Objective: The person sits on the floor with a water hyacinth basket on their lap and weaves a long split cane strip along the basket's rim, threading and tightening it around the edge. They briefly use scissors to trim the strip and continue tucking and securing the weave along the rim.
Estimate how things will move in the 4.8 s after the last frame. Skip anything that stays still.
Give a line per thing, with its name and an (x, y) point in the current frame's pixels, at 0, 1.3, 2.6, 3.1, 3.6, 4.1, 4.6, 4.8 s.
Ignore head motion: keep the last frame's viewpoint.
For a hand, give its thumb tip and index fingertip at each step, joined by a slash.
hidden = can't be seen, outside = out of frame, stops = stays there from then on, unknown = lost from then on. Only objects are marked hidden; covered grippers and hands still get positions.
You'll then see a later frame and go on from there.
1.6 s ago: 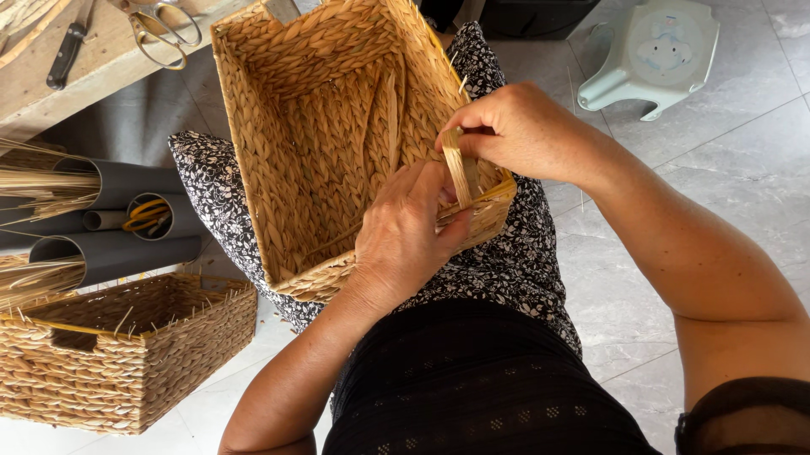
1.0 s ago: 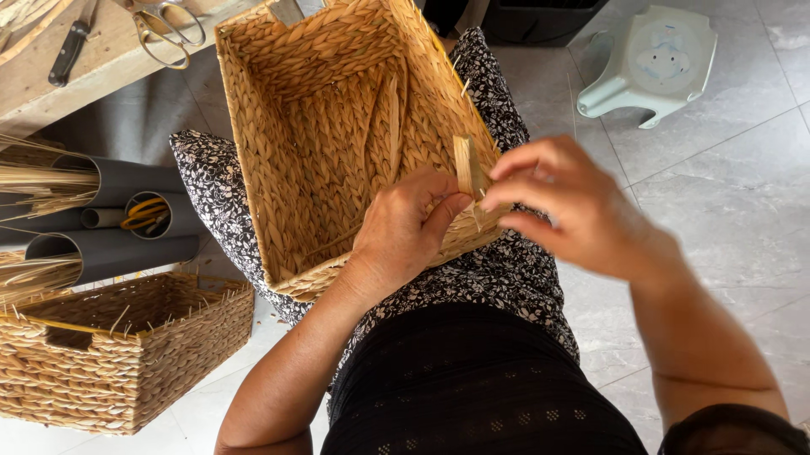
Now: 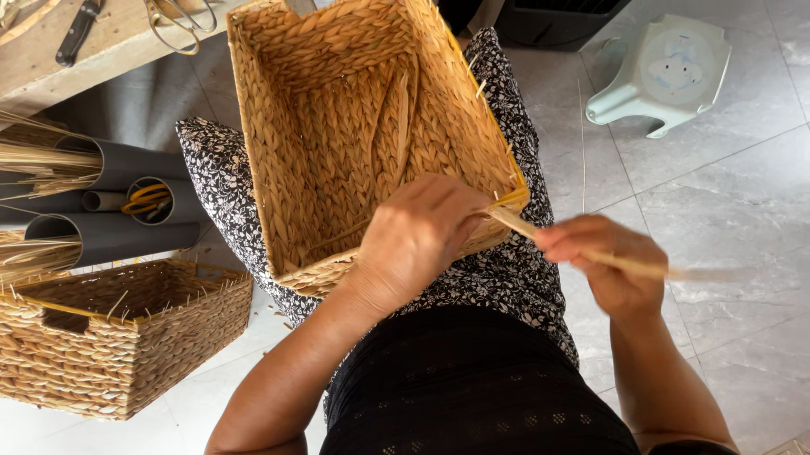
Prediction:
woven water hyacinth basket: (368, 142) (344, 146) stops
long flat dried weaving strip: (576, 249) (461, 161) (454, 191) (458, 189) (458, 192) (450, 195) (508, 265) (513, 280)
left hand: (481, 221)/(479, 204) (463, 231)/(451, 219) (462, 239)/(438, 227) (464, 237)/(449, 223) (462, 239)/(441, 221) (442, 223)/(439, 226) (449, 217)/(441, 221) (451, 217)/(441, 222)
right hand: (572, 256)/(555, 252) (465, 135)/(452, 130) (459, 172)/(446, 165) (459, 168)/(448, 161) (462, 175)/(450, 167) (472, 207)/(462, 184) (545, 296)/(543, 300) (524, 262)/(507, 262)

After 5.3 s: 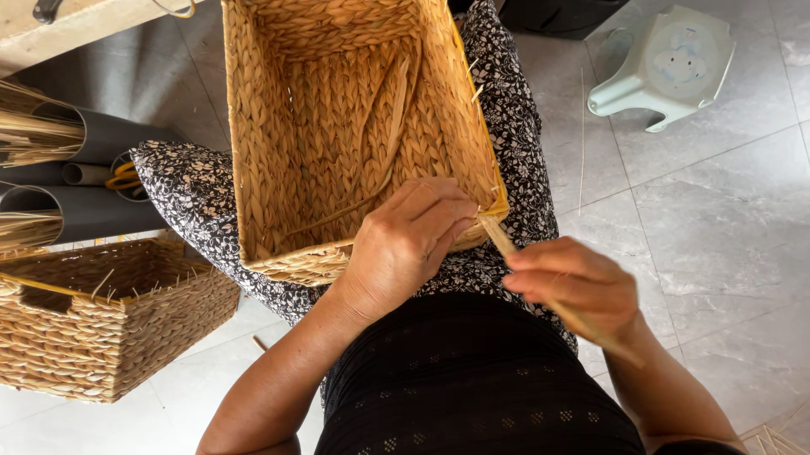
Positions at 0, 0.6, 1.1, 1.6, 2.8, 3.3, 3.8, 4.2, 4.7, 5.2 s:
long flat dried weaving strip: (547, 291) (461, 129) (480, 166) (476, 176) (494, 190) (483, 180) (518, 252) (496, 227) (547, 183) (523, 163)
left hand: (463, 223)/(466, 208) (481, 218)/(458, 207) (482, 223)/(468, 198) (477, 222)/(460, 200) (482, 216)/(471, 203) (477, 203)/(462, 211) (475, 202)/(458, 213) (478, 205)/(463, 211) (480, 220)/(481, 206) (490, 217)/(480, 208)
right hand: (519, 286)/(516, 280) (464, 98)/(452, 64) (483, 135)/(466, 133) (474, 149)/(456, 147) (490, 204)/(483, 201) (512, 204)/(518, 190) (545, 283)/(548, 278) (513, 245)/(504, 237) (552, 167)/(549, 153) (528, 132)/(521, 125)

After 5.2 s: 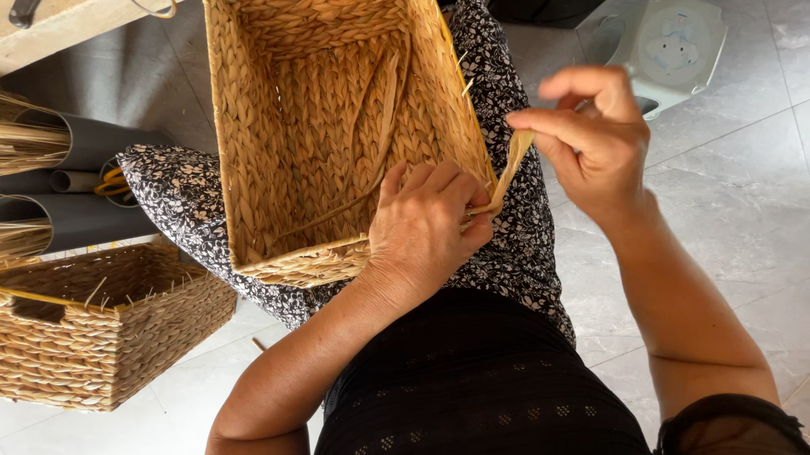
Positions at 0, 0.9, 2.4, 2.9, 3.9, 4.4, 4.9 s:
long flat dried weaving strip: (514, 158) (489, 187) (485, 193) (478, 192) (490, 218) (518, 239) (530, 227)
left hand: (482, 213)/(472, 205) (485, 212)/(458, 199) (485, 208)/(475, 180) (483, 207)/(467, 180) (479, 210)/(469, 201) (479, 211)/(472, 197) (471, 218)/(483, 201)
right hand: (518, 126)/(510, 119) (477, 189)/(468, 176) (491, 174)/(481, 164) (494, 175)/(492, 173) (495, 230)/(508, 231) (497, 247)/(494, 225) (584, 250)/(559, 251)

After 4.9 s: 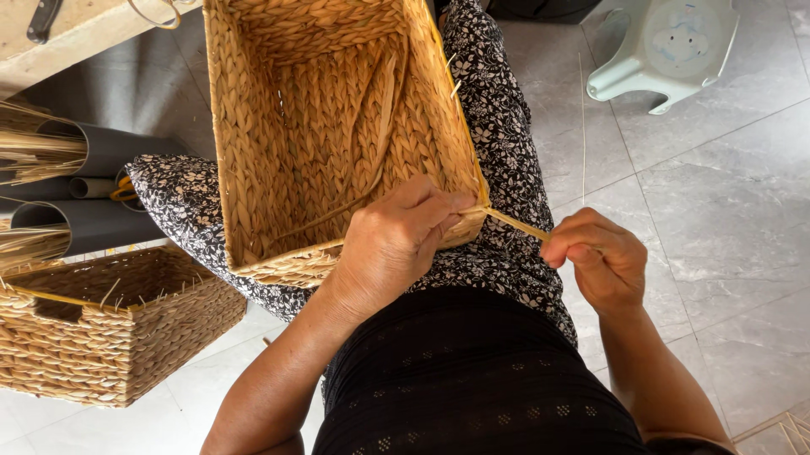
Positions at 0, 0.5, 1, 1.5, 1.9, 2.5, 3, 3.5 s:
woven water hyacinth basket: (335, 129) (336, 129) (316, 130) (275, 208) (312, 124) (285, 116) (275, 115) (278, 108)
long flat dried weaving strip: (519, 225) (509, 189) (442, 130) (218, 215) (234, 128) (227, 150) (210, 145) (203, 159)
left hand: (458, 217)/(468, 199) (446, 219)/(466, 199) (478, 199)/(456, 208) (213, 294)/(206, 313) (164, 150)/(166, 168) (187, 178)/(190, 181) (196, 180)/(197, 180) (200, 184)/(195, 179)
right hand: (576, 247)/(552, 248) (555, 140)/(540, 166) (458, 99)/(444, 93) outside/(371, 5) (510, 5)/(497, 47) (287, 137)/(267, 126) (218, 109)/(199, 106) (212, 141)/(190, 131)

